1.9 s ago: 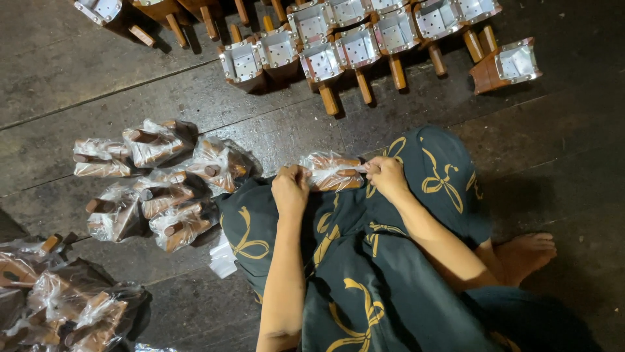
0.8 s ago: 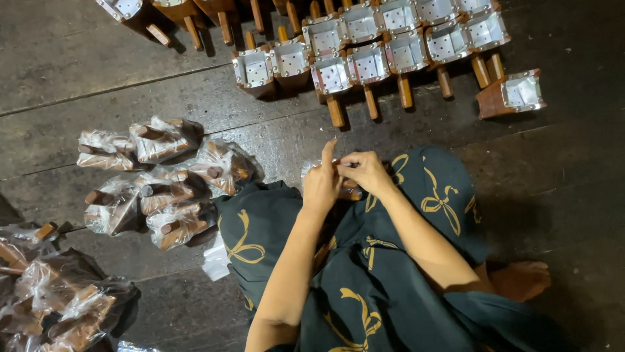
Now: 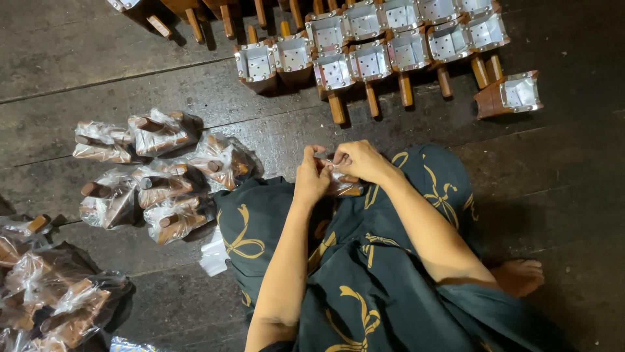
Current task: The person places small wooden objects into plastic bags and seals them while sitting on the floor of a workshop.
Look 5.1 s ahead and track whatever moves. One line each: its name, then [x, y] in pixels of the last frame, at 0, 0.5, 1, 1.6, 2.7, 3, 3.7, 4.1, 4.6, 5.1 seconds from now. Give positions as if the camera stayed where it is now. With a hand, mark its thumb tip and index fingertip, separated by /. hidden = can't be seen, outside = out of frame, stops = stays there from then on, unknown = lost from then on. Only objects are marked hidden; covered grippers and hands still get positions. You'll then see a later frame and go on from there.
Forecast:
wooden object wrapped in a plastic bag: [340, 182] [344, 182] [343, 183] [238, 149] [113, 172] stops
stack of plastic bags: [213, 254] [213, 254] [213, 254] [213, 254] [215, 242] [219, 243] [282, 213] [315, 223] [300, 229] [300, 195]
left hand: [328, 168]/[323, 151] [331, 168]/[332, 165] [330, 181]/[334, 166] [211, 174]/[213, 165] [234, 255]/[204, 244] [221, 246]/[216, 244] [259, 240]/[257, 238] [292, 241]/[297, 240] [310, 244]/[297, 238] [306, 220]/[312, 204]
right hand: [338, 170]/[338, 164] [340, 165]/[339, 161] [369, 152]/[368, 147] [369, 153]/[368, 150] [354, 161]/[354, 157] [353, 163]/[353, 160] [347, 151]/[302, 173] [340, 178]/[333, 179] [336, 194]/[331, 197] [392, 233]/[384, 234]

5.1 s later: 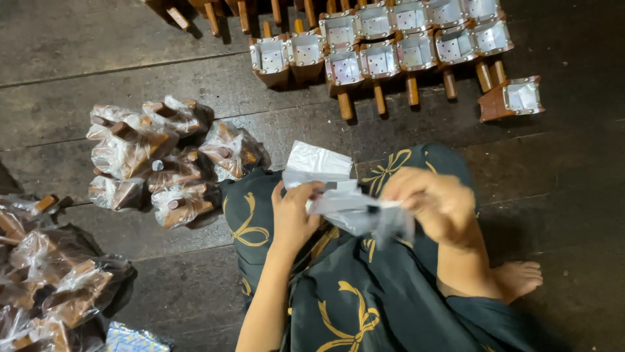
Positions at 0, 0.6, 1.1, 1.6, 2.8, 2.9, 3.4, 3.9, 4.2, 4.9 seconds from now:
stack of plastic bags: [316, 168] [314, 155] stops
clear plastic bag: [361, 211] [375, 202] [354, 188] [319, 155] [279, 154] [297, 165] [304, 168] [310, 165] [322, 152] [338, 178]
left hand: [314, 206]/[321, 190] [362, 213]/[356, 191] [267, 194]/[299, 179] [291, 166]/[299, 166] [278, 166]/[264, 174] [292, 170]/[280, 176] [307, 177]/[296, 178] [257, 169]/[259, 162] [306, 162]/[311, 160] [296, 183]/[284, 175]
right hand: [405, 203]/[397, 207] [379, 176]/[372, 175] [416, 143]/[411, 142] [303, 222]/[325, 191] [348, 161]/[346, 157] [327, 173]/[334, 161] [321, 177]/[324, 181] [359, 155]/[367, 147] [331, 161]/[335, 170] [425, 125]/[425, 111]

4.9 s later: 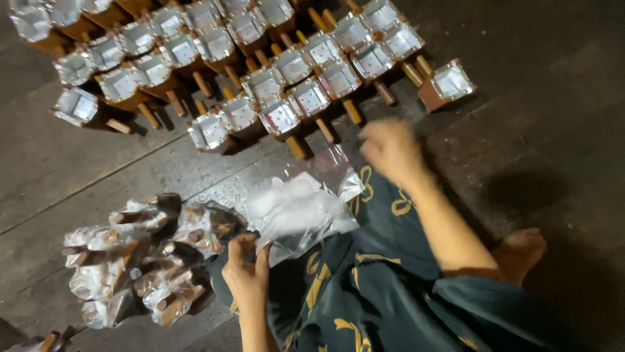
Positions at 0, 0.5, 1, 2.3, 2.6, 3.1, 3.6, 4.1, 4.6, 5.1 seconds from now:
clear plastic bag: [305, 223] [316, 241] [318, 229] [308, 233] [303, 250] [299, 229] [302, 223] [306, 220] [315, 216] [322, 213]
wooden box with handle and metal top: [445, 86] [443, 91] [423, 139] [389, 149] [306, 216] [305, 216] [306, 220] [307, 221] [318, 215] [325, 214]
left hand: [265, 244]/[253, 240] [280, 250]/[278, 251] [276, 246]/[272, 247] [262, 234]/[267, 236] [265, 237]/[270, 238] [273, 234]/[279, 234] [284, 242]/[273, 239] [287, 236]/[282, 239] [270, 212]/[280, 217] [301, 201]/[303, 193]
right hand: [366, 146]/[361, 133] [443, 104]/[446, 100] [452, 113]/[447, 97] [404, 167]/[412, 167] [324, 221]/[334, 220] [320, 209]/[322, 211] [325, 216]/[328, 189] [328, 199]/[327, 198] [322, 200]/[320, 191] [302, 200]/[309, 199]

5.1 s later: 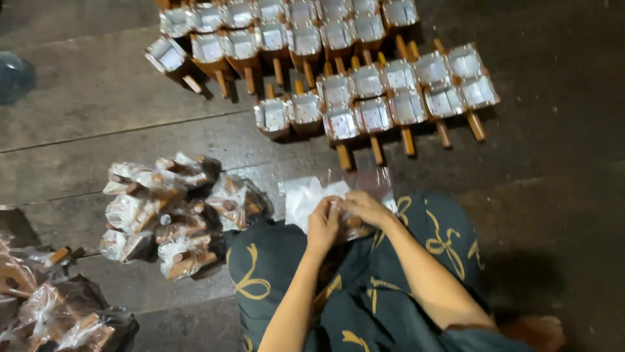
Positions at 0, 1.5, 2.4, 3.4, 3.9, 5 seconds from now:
clear plastic bag: [352, 223] [342, 218] [339, 219] [348, 218] [347, 217] [352, 223]
left hand: [337, 205]/[340, 198] [331, 208]/[337, 200] [314, 211]/[319, 209] [336, 212]/[330, 196] [330, 208]/[330, 198] [356, 223]/[351, 213]
right hand: [337, 204]/[341, 206] [342, 209]/[335, 202] [364, 196]/[365, 204] [345, 197]/[343, 188] [343, 206]/[344, 202] [376, 188]/[376, 183]

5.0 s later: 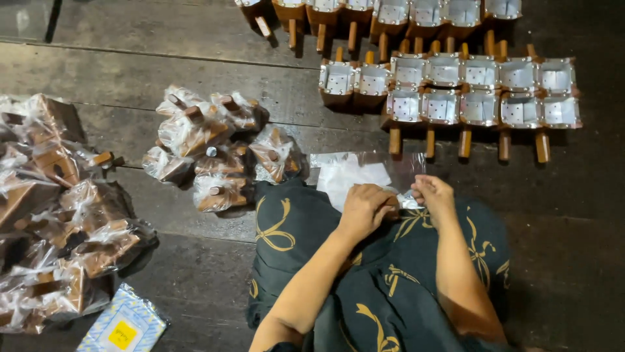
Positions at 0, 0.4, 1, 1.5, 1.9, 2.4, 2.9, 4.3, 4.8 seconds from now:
clear plastic bag: [389, 207] [322, 153] [245, 153] [242, 157] stops
clear plastic bag: [389, 169] [389, 169] [389, 169] [377, 172] [377, 208] [396, 181] [386, 190] [365, 155] [368, 185]
wooden box with handle and metal top: [389, 209] [322, 153] [245, 155] [242, 159] stops
left hand: [394, 208]/[392, 197] [305, 154]/[296, 154] [241, 153]/[229, 142] [299, 186]/[280, 171] [385, 234]/[376, 164] [292, 193]/[355, 184] [342, 186]/[341, 202] [345, 188]/[357, 185] [333, 186]/[327, 180]
right hand: [417, 182]/[417, 176] [417, 183]/[416, 177] [410, 181]/[438, 172] [409, 188]/[417, 176] [393, 224]/[384, 206] [443, 182]/[458, 168] [429, 180]/[455, 158] [378, 187]/[373, 198] [387, 184]/[396, 177]

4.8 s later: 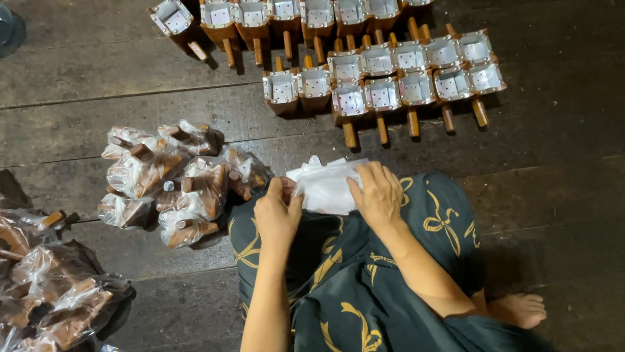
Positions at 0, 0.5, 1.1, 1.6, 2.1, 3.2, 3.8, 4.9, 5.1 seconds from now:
clear plastic bag: [329, 186] [342, 156] [379, 211] [360, 229] [339, 221] [286, 222] [307, 219] [341, 204] [351, 206]
wooden box with handle and metal top: [349, 104] [349, 104] [349, 104] [349, 108] [378, 186] [332, 237] [324, 224] [346, 203] [354, 204]
left hand: [299, 194]/[293, 190] [314, 196]/[320, 197] [352, 211]/[346, 212] [331, 216]/[325, 206] [300, 195]/[302, 199] [286, 221]/[285, 221] [295, 215]/[302, 226] [315, 205]/[325, 214] [330, 212]/[332, 218]
right hand: [350, 180]/[357, 172] [367, 169]/[360, 148] [354, 136]/[365, 127] [349, 141]/[357, 131] [390, 214]/[383, 198] [357, 236]/[336, 218] [351, 227]/[339, 215] [350, 206]/[368, 184] [375, 204]/[383, 206]

